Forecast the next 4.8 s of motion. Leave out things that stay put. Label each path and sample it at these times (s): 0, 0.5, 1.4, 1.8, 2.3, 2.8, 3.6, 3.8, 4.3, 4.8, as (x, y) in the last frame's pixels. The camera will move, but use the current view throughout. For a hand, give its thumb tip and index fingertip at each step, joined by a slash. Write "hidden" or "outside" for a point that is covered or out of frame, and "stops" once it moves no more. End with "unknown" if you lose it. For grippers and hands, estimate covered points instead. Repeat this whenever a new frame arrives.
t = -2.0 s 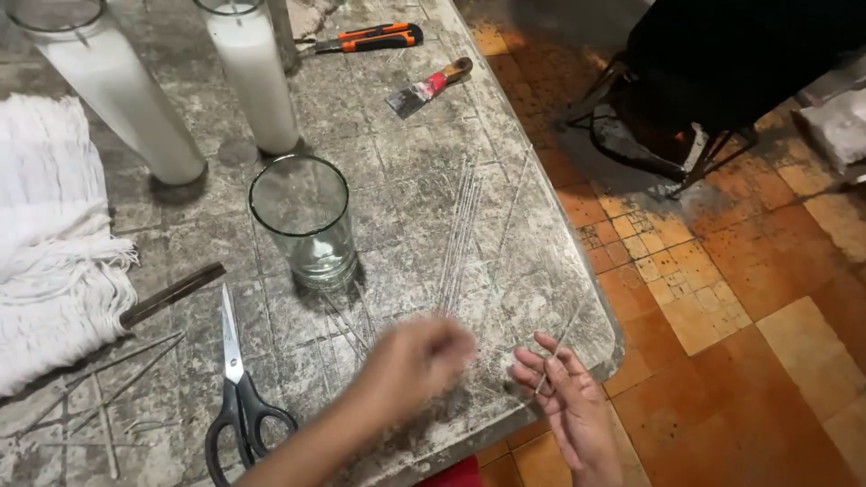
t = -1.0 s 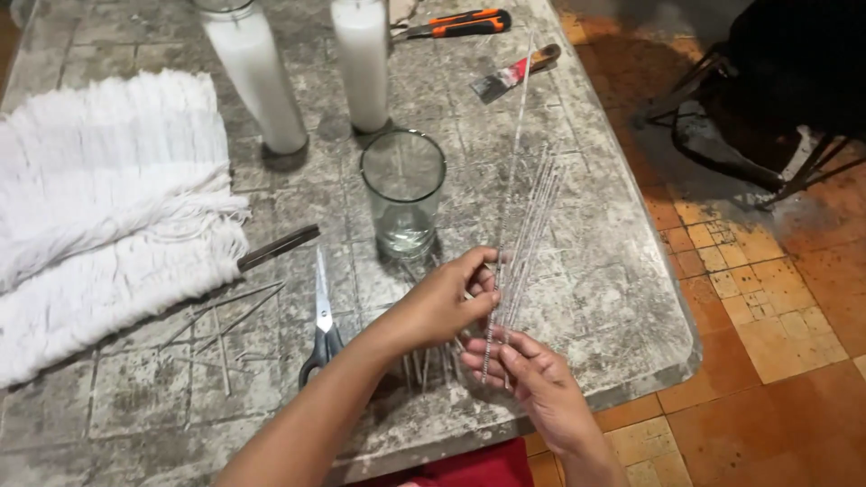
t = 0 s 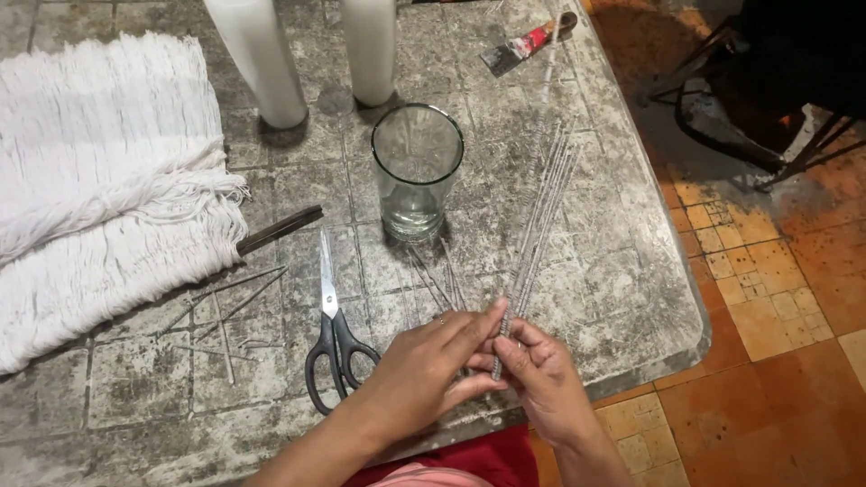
black-handled scissors: (332, 319) (332, 319) (332, 319) (332, 319) (332, 319) (302, 327) (276, 398) (291, 374) (287, 367) (266, 389)
short waxed wick: (506, 329) (445, 368) (446, 388) (448, 379) (442, 383) (426, 320) (426, 304) (427, 312) (426, 315) (421, 319)
long waxed wick: (532, 203) (337, 256) (332, 293) (353, 313) (351, 313) (331, 271) (319, 277) (322, 284) (324, 287) (315, 287)
left hand: (498, 390)/(502, 301) (392, 313)/(392, 313) (384, 346)/(368, 351) (381, 323)/(360, 336) (385, 316)/(369, 332) (348, 360)/(325, 321) (293, 457)/(307, 453) (311, 426)/(330, 416) (317, 411)/(337, 388) (315, 409)/(339, 415)
right hand: (495, 347)/(485, 328) (463, 419)/(440, 414) (461, 421)/(433, 417) (463, 414)/(437, 404) (454, 424)/(430, 411) (445, 380)/(428, 357) (465, 350)/(446, 307) (465, 353)/(442, 313) (482, 340)/(445, 313) (481, 340)/(441, 315)

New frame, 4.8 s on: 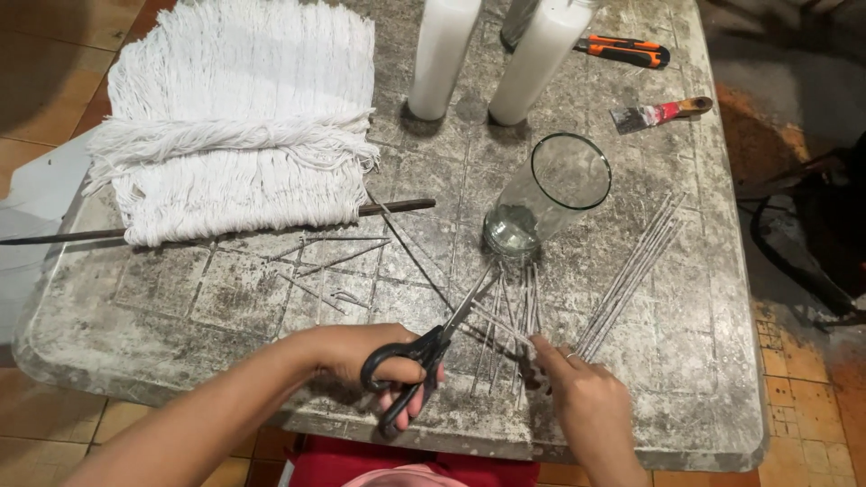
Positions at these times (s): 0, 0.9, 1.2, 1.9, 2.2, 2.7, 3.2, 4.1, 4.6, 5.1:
short waxed wick: (511, 330) (561, 300) (577, 331) (524, 326) (466, 337) (407, 382) (471, 376) (453, 363) (466, 356) (477, 355)
long waxed wick: (440, 268) (415, 221) (412, 221) (410, 227) (434, 245) (414, 186) (417, 202) (424, 182) (406, 192) (448, 286)
left hand: (423, 375)/(436, 389) (413, 370)/(405, 338) (447, 241)/(418, 216) (433, 236)/(369, 170) (447, 244)/(457, 219) (431, 210)/(400, 172) (431, 223)/(439, 217) (436, 200)/(443, 197) (427, 208)/(424, 219) (447, 266)/(472, 292)
right hand: (564, 369)/(534, 333) (571, 349)/(573, 331) (574, 345)/(572, 328) (520, 345)/(502, 339) (480, 345)/(462, 350) (432, 398)/(413, 377) (473, 385)/(461, 374) (445, 401)/(476, 385) (427, 406)/(482, 374) (485, 366)/(479, 365)

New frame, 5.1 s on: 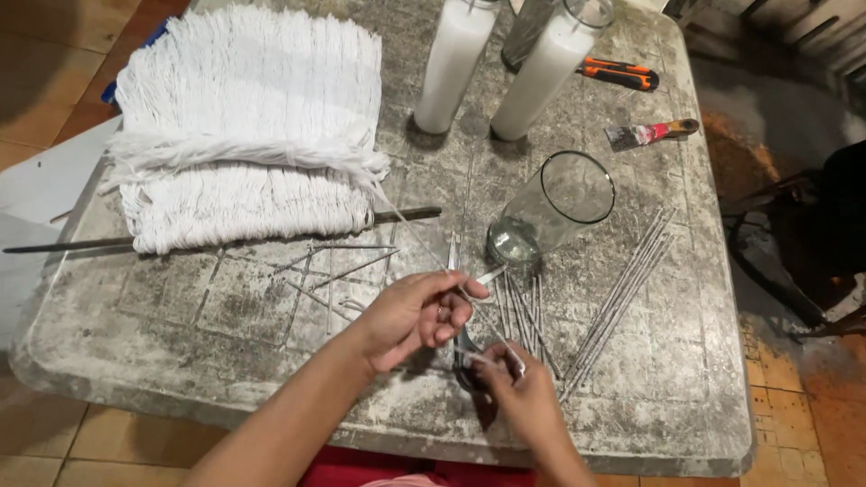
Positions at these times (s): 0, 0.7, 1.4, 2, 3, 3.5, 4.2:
short waxed wick: (476, 357) (509, 358) (529, 348) (523, 360) (528, 358) (524, 343) (516, 343)
long waxed wick: (453, 287) (418, 300) (465, 297) (509, 294) (498, 274) (504, 260) (520, 276)
left hand: (452, 268)/(476, 293) (430, 284)/(442, 298) (406, 193)/(407, 165) (516, 305)/(526, 287) (509, 275)/(499, 265) (508, 283)/(507, 273) (529, 305)/(519, 289)
right hand: (484, 368)/(478, 367) (485, 360)/(476, 367) (501, 356)/(486, 367) (528, 356)/(494, 337) (497, 371)/(491, 358) (513, 361)/(501, 359) (512, 353)/(493, 334)

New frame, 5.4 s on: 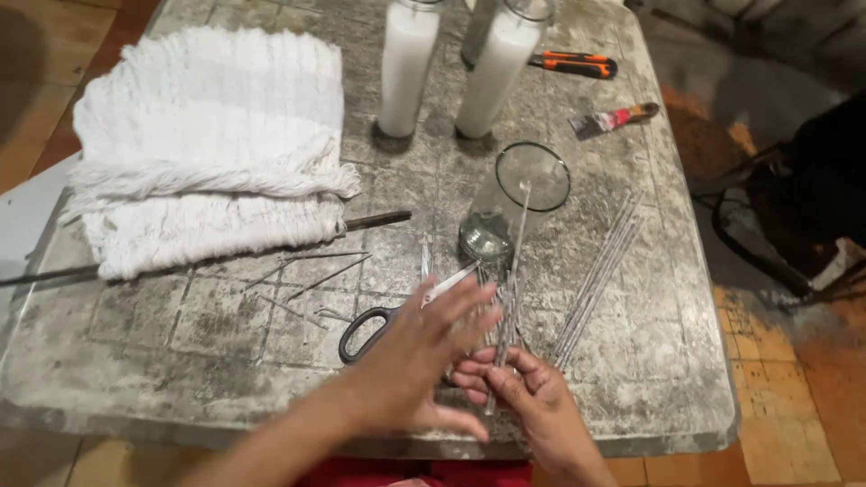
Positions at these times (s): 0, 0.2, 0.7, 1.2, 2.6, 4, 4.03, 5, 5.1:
black-handled scissors: (413, 314) (413, 314) (413, 314) (413, 314) (383, 304) (380, 323) (381, 323) (380, 314) (380, 314)
short waxed wick: (502, 345) (495, 359) (495, 374) (485, 389) (496, 334) (451, 298) (451, 298) (507, 316) (519, 324)
long waxed wick: (511, 291) (495, 304) (480, 323) (461, 340) (487, 277) (416, 280) (416, 280) (509, 313) (521, 321)
left hand: (487, 426)/(494, 302) (475, 291)/(483, 257) (461, 278)/(462, 280) (430, 331)/(443, 329) (379, 355)/(389, 288) (367, 379)/(360, 371) (366, 377)/(363, 368) (435, 350)/(419, 316) (501, 397)/(481, 343)
right hand: (489, 371)/(474, 358) (483, 389)/(468, 376) (492, 403)/(471, 384) (484, 422)/(463, 404) (492, 356)/(481, 331) (477, 325)/(463, 302) (478, 323)/(464, 301) (497, 343)/(484, 334) (510, 347)/(496, 332)

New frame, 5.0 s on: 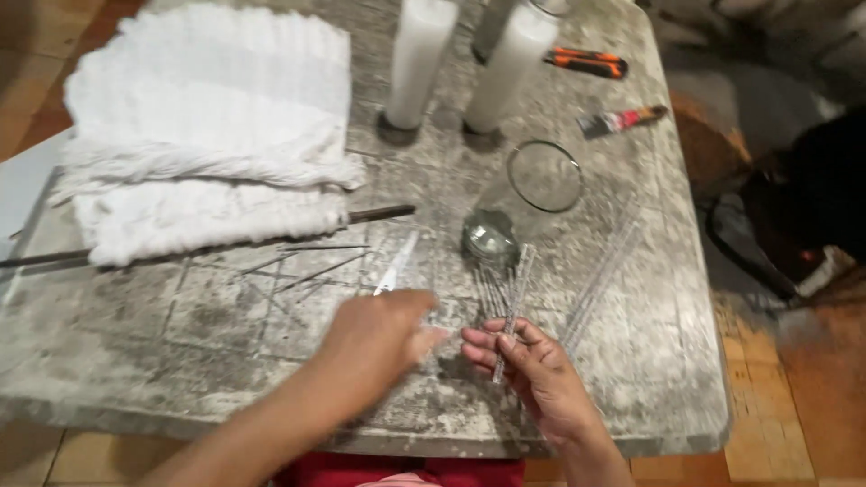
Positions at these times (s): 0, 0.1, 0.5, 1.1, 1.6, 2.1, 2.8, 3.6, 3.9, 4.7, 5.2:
short waxed wick: (513, 314) (525, 322) (553, 335) (607, 347) (692, 357) (671, 377) (663, 385) (620, 360) (616, 357) (617, 392) (555, 416)
long waxed wick: (516, 311) (528, 320) (550, 339) hidden hidden hidden hidden hidden hidden hidden hidden
long waxed wick: hidden hidden hidden hidden hidden (648, 287) (625, 273) (685, 237) (688, 236) (644, 273) (530, 294)
left hand: (440, 346)/(425, 311) (508, 395)/(489, 341) (547, 415)/(536, 375) (493, 312)/(483, 340) (561, 361)/(572, 336) (616, 338)/(630, 305) (597, 332)/(598, 323) (642, 339)/(644, 335) (641, 334)/(645, 324) (623, 383)/(683, 325) (549, 359)/(548, 355)
right hand: (503, 340)/(489, 331) (516, 345)/(501, 330) (539, 367)/(525, 347) (601, 365)/(575, 356) (672, 372)/(653, 360) (671, 379)/(650, 364) (661, 383)/(643, 368) (623, 371)/(596, 356) (615, 369)/(590, 352) (611, 422)/(585, 406) (565, 457)/(539, 437)

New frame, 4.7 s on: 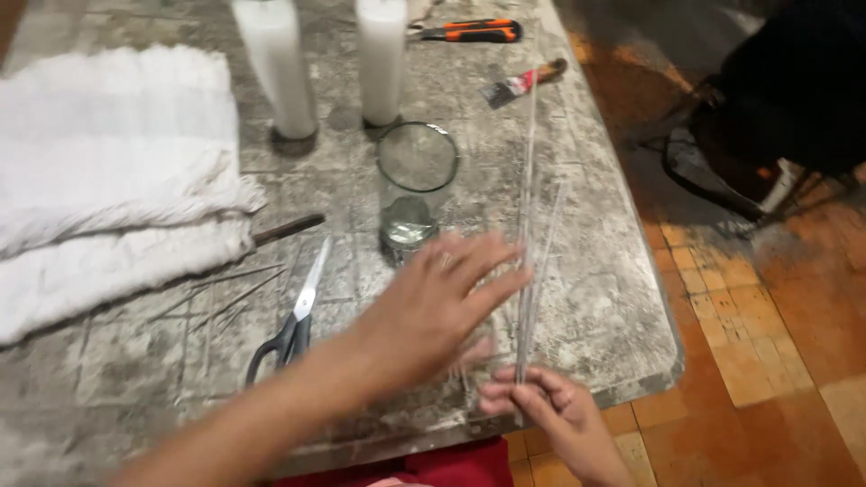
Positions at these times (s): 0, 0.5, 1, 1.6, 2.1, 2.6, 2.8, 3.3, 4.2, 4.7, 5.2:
short waxed wick: (522, 354) (474, 392) (466, 395) (456, 339) (457, 333) (454, 322) (440, 329) (468, 299) (469, 323) (447, 356) (437, 364)
long waxed wick: (528, 230) (413, 276) (403, 284) (390, 258) (340, 241) (423, 392) (412, 382) (486, 240) (472, 261) (432, 347) (450, 425)
left hand: (495, 348)/(532, 276) (418, 340)/(423, 335) (415, 348)/(411, 340) (408, 290)/(389, 298) (359, 271)/(373, 277) (395, 296)/(412, 274) (442, 287)/(440, 278) (420, 363)/(445, 344) (460, 377)/(445, 365) (391, 284)/(379, 291) (376, 324)/(378, 322)
right hand: (517, 386)/(496, 376) (484, 431)/(464, 416) (479, 429)/(459, 418) (472, 377)/(451, 366) (462, 355)/(444, 349) (466, 316)/(453, 299) (436, 333)/(421, 319) (463, 317)/(447, 300) (458, 342)/(436, 329) (449, 387)/(426, 381) (439, 397)/(419, 393)

